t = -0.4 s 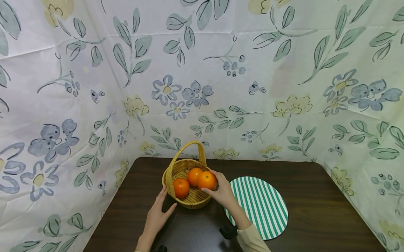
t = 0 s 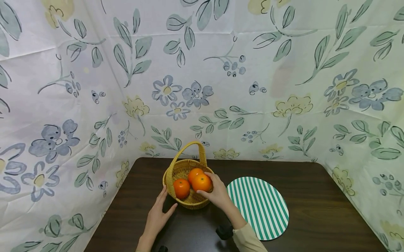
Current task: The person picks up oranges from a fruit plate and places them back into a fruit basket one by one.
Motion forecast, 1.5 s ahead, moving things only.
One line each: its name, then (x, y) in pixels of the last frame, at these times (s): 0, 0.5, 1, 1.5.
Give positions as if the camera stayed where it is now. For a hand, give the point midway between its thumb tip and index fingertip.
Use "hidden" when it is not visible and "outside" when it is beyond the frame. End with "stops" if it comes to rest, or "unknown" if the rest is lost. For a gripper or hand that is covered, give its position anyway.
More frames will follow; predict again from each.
orange: (202, 184) (198, 188) (197, 191) (198, 192)
right hand: (200, 183) (196, 188) stops

